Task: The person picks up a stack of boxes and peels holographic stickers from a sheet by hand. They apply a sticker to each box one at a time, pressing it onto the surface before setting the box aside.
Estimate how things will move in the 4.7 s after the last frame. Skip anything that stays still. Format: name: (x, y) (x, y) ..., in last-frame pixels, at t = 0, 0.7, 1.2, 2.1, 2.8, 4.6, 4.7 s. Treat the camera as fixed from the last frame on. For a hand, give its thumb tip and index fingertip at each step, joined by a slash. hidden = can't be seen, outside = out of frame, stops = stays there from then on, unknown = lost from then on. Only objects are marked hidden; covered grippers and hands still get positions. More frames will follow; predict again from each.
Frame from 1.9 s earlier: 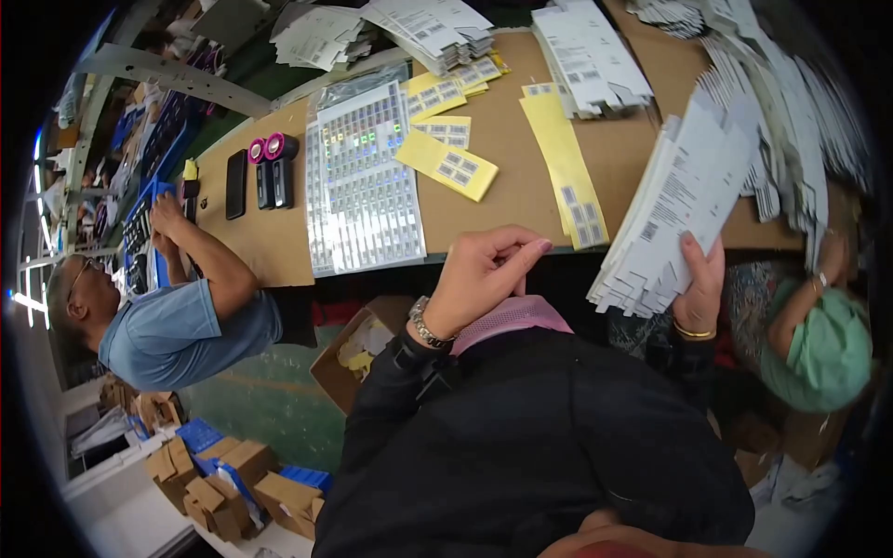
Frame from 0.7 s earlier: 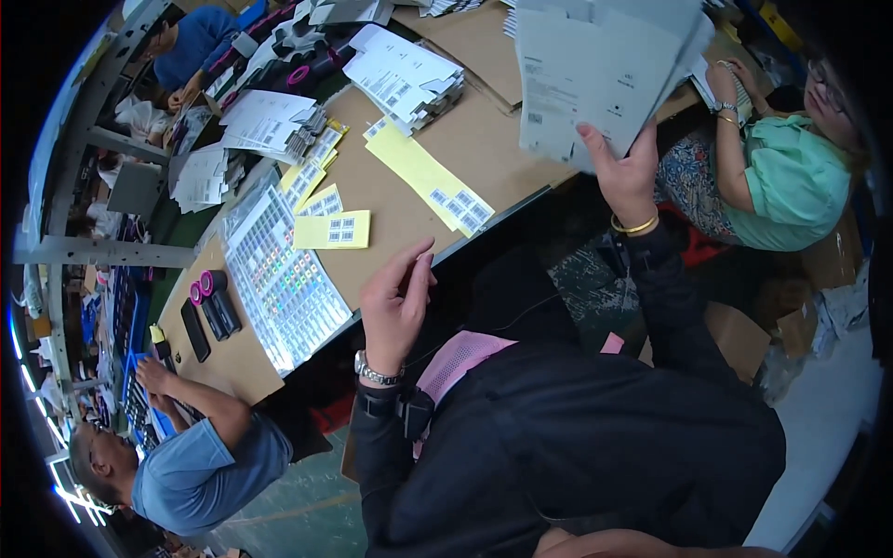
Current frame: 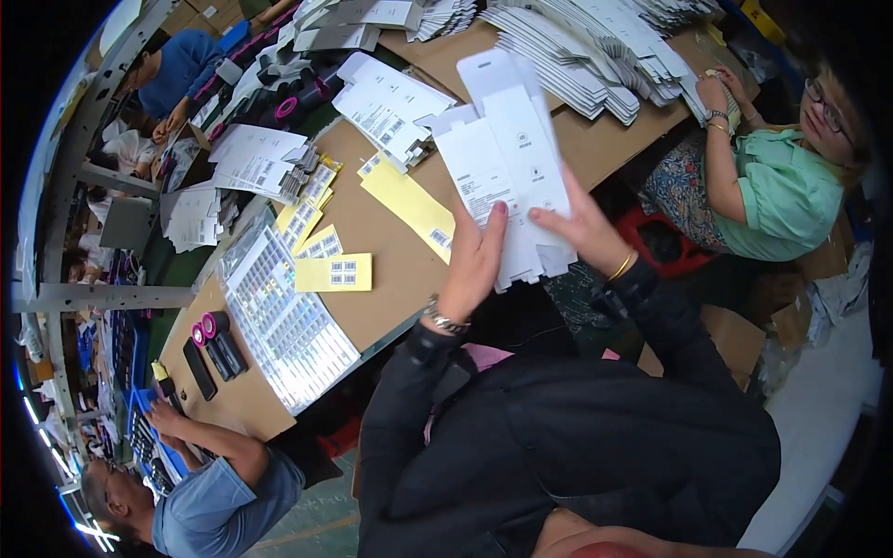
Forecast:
stack of flat white boxes: (505, 170) (525, 114) (502, 92) (495, 92) stops
left hand: (499, 208)/(487, 182) (424, 259)/(423, 250) (393, 289)/(393, 282) (378, 299)/(361, 276) (365, 322)/(350, 297) (375, 287)/(352, 259) (375, 286)/(353, 260)
right hand: (534, 210)/(540, 153) (546, 112)/(555, 78) (511, 88)/(524, 66) (447, 234)/(466, 209) (457, 232)/(475, 212) (452, 248)/(458, 222) (456, 238)/(454, 217)

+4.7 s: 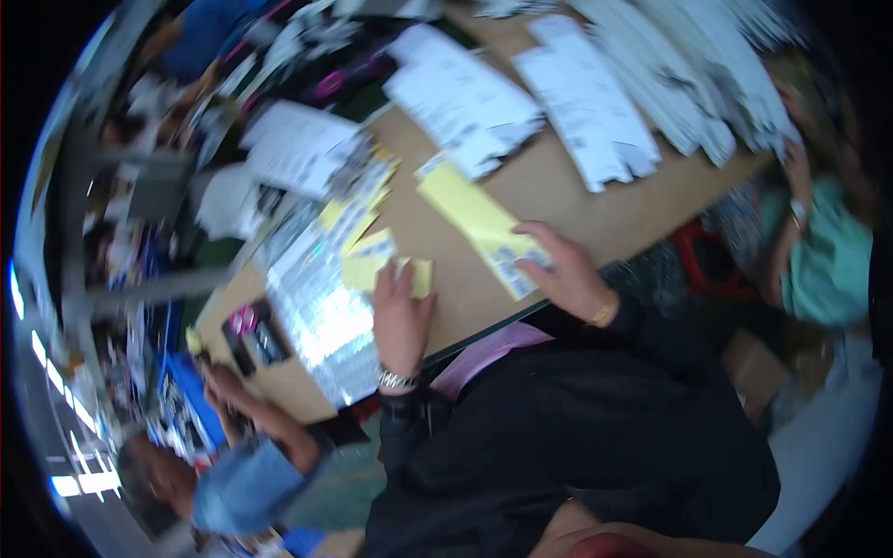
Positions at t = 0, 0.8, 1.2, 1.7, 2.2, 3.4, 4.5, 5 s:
stack of flat white boxes: (586, 105) (586, 105) (586, 105) (586, 105) (586, 105) (586, 105) (580, 91) (614, 81)
long yellow barcode label strip: (481, 227) (420, 280) (342, 347) (366, 345) (457, 343) (396, 421) (428, 415) (468, 361)
short yellow barcode label strip: (386, 275) (386, 275) (389, 269) (403, 261) (405, 277) (364, 390) (391, 371) (442, 371)
left hand: (427, 296)/(406, 267) (431, 299)/(424, 276) (342, 356)/(334, 341) (354, 353)/(350, 337) (413, 327)/(415, 311) (365, 419)/(368, 409) (368, 394)/(385, 379) (408, 372)/(424, 387)
right hand: (521, 265)/(522, 242) (476, 311)/(444, 288) (424, 277)/(416, 241) (415, 272)/(419, 246) (426, 302)/(424, 292) (423, 337)/(426, 322) (577, 115)/(609, 91) (607, 151)/(637, 113)

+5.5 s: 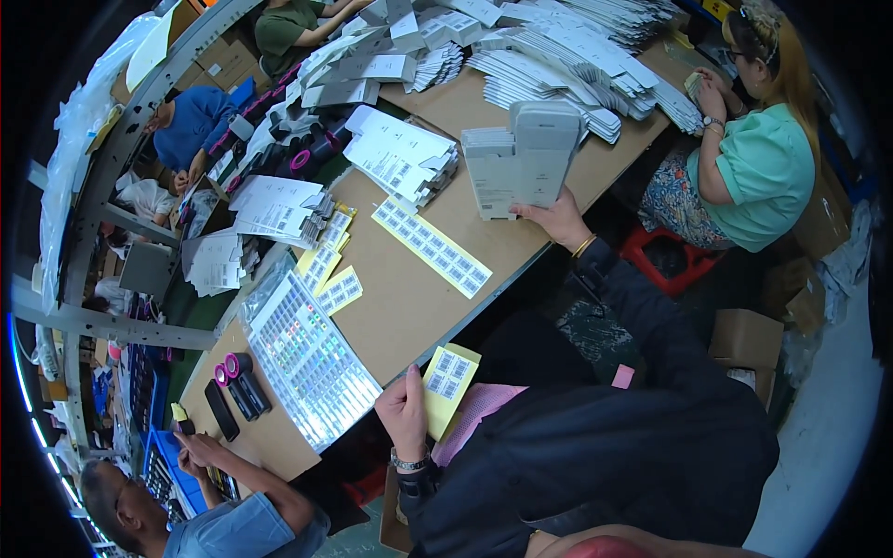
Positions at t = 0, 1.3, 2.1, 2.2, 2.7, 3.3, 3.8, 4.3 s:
stack of flat white boxes: (520, 163) (399, 301) (395, 305) (395, 305) (397, 301) (397, 301) (405, 293) (403, 293)
long yellow barcode label strip: (449, 393) (430, 408) (421, 403) (421, 403) (424, 402) (426, 401) (439, 402) (441, 404)
single flat white box: hidden (561, 77) (560, 45) (556, 50) (559, 51) (545, 42) (537, 81) hidden
left hand: (413, 369)/(416, 395) (407, 349)/(405, 340) (403, 354)/(389, 352) (403, 353)/(390, 352) (405, 351)/(391, 349) (406, 351)/(392, 349) (415, 345)/(402, 342) (421, 349)/(385, 339)
right hand: (515, 208)/(520, 179) (473, 226)/(478, 223) (588, 93)/(592, 95) (600, 85)/(603, 88) (620, 95)/(619, 98) (601, 81)/(604, 79) (582, 110)/(586, 106) (459, 294)/(453, 278)

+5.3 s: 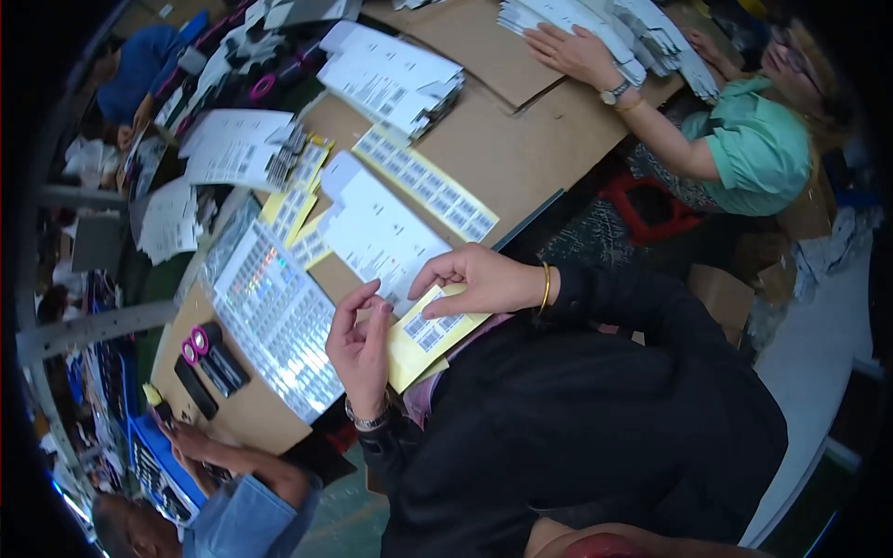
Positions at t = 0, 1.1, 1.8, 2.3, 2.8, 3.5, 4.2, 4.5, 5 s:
long yellow barcode label strip: (433, 342) (293, 151) (315, 106) stops
short yellow barcode label strip: (427, 332) (291, 92) (307, 83) hidden hidden hidden hidden hidden hidden
holographic sticker sheet: (276, 321) (276, 321) (276, 321) (276, 321) (281, 313) (288, 297) (312, 319) (320, 327) (322, 335)
single flat white box: hidden hidden hidden hidden hidden outside (572, 8) (577, 18) (569, 7)
left hand: (385, 306)/(372, 282) (275, 174)/(271, 161) (263, 127)/(263, 124) (326, 352)/(286, 363) (299, 342)/(272, 356) (255, 385)/(249, 376) (280, 390)/(278, 384) (293, 382)/(285, 375) (296, 377)/(293, 370)
right hand: (430, 318)/(412, 299) (473, 144)/(458, 124) (500, 194)/(492, 183) (448, 232)/(438, 226) (445, 249)/(437, 242) (615, 39)/(618, 35) (616, 44)/(619, 47) (621, 43)/(627, 43) (618, 38)/(622, 35)

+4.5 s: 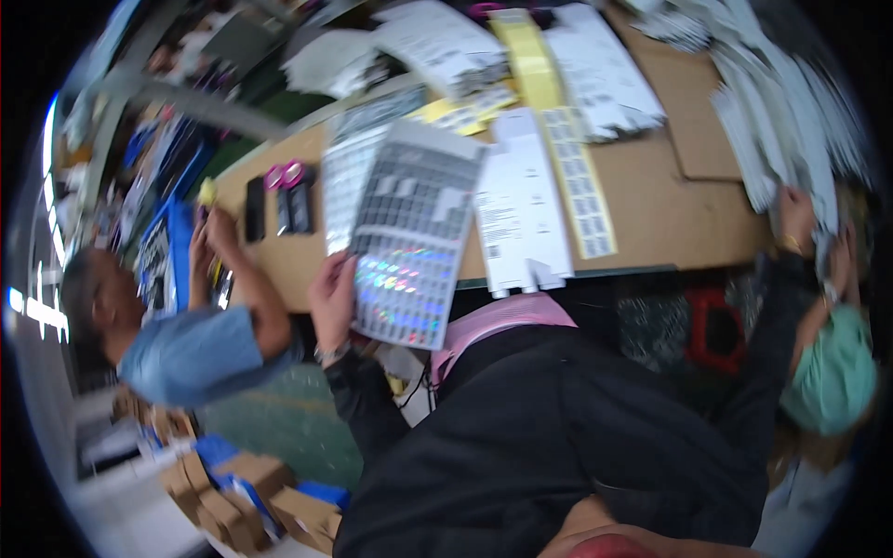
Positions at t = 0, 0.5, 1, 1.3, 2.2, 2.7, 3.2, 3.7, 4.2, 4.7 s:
holographic sticker sheet: (412, 234) (406, 243) (393, 237) (407, 234) (407, 234) (407, 234) (407, 234) (407, 234) (404, 240) (386, 230)
single flat white box: (765, 139) (763, 124) (758, 124) (800, 144) (529, 174) (518, 185) (515, 194) (521, 206) (509, 214) (509, 214)
left hand: (350, 263)/(347, 253) (357, 260)/(357, 253) (343, 257)/(342, 248) (349, 231)/(330, 211) (467, 237)/(478, 230) (483, 271)/(493, 265) (484, 279)/(496, 276) (438, 267)/(444, 265) (387, 250)/(349, 234) (350, 253)/(347, 239)
right hand: (784, 184)/(789, 188) (784, 178)/(788, 178) (786, 176)/(786, 177) (819, 203)/(825, 199) (609, 193)/(596, 169) (558, 218)/(550, 197) (556, 218)/(546, 202) (557, 221)/(552, 198) (601, 314)/(584, 277) (643, 497)/(641, 492)

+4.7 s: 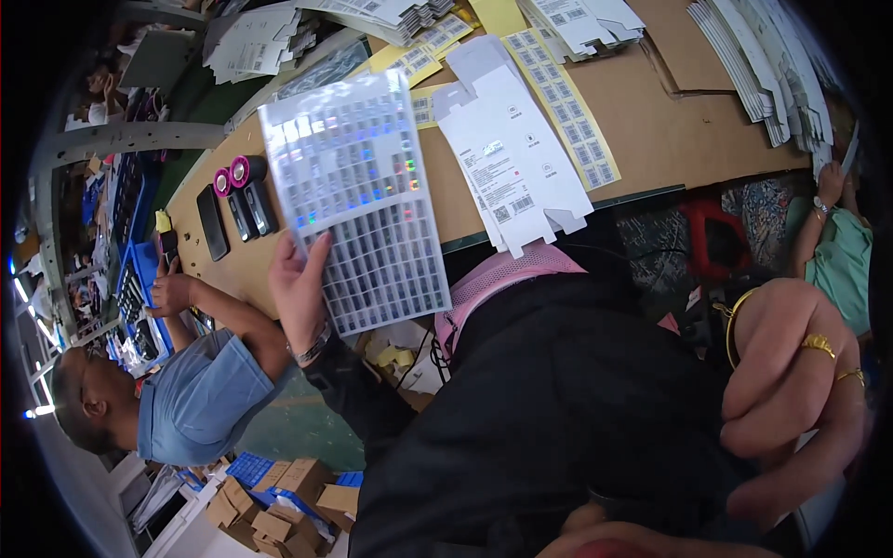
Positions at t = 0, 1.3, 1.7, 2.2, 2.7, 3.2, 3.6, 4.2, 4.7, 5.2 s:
holographic sticker sheet: (357, 202) (459, 230) (462, 227) (495, 251) (511, 247) (462, 300) (472, 287) (492, 268) (487, 247) (497, 243)
single flat white box: (511, 151) (511, 151) (511, 151) (511, 151) (511, 151) (510, 142) (589, 86) (697, 83) stops
left hand: (323, 238)/(316, 223) (394, 229)/(402, 189) (427, 211)/(432, 194) (482, 208)/(479, 215) (480, 206)/(477, 208) (437, 256)/(438, 253) (430, 247)/(432, 247) (456, 214)/(455, 215) (466, 190)/(464, 195) (461, 194)/(469, 183)
right hand: (737, 482)/(743, 487) (558, 188)/(545, 154) (552, 211)/(537, 186) (559, 216)/(547, 201) (556, 190)/(540, 191) (560, 172)/(577, 161) (664, 108)/(659, 104) (556, 196)/(564, 168) (538, 193)/(555, 174) (544, 190)/(563, 174)

